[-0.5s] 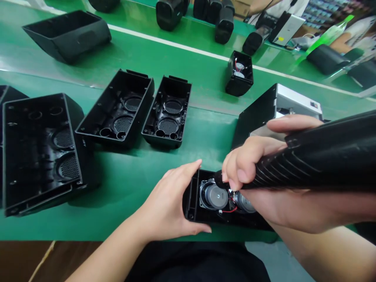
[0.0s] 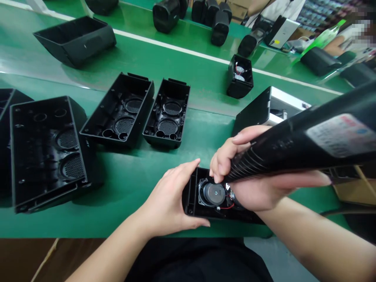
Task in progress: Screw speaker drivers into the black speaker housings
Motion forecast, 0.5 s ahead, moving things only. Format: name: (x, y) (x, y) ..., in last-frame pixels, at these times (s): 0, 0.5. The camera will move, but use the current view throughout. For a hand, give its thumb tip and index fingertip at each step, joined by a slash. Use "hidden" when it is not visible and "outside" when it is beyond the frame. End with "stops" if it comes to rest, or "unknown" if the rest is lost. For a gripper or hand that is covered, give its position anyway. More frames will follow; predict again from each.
black electric screwdriver: (300, 143) outside
left hand: (209, 227)/(202, 160) (203, 212)/(199, 158)

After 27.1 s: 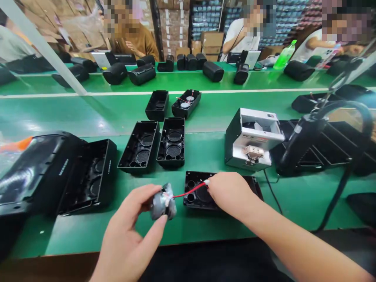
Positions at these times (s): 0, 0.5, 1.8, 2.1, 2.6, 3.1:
black electric screwdriver: (300, 143) (300, 143) (300, 143) (300, 143) (300, 143) (353, 136)
round silver speaker driver: (163, 204) (208, 186) (208, 188) (208, 189) (212, 185) (212, 185)
left hand: (158, 212)/(160, 190) (202, 192)/(214, 182) (199, 198)/(213, 181) (199, 198)/(212, 182) (208, 201)/(212, 172) (214, 207)/(221, 173)
right hand: (207, 187)/(217, 191) (242, 192)/(239, 196) (235, 196)/(233, 188) (236, 198)/(233, 189) (296, 159)/(302, 146) (324, 144)/(316, 133)

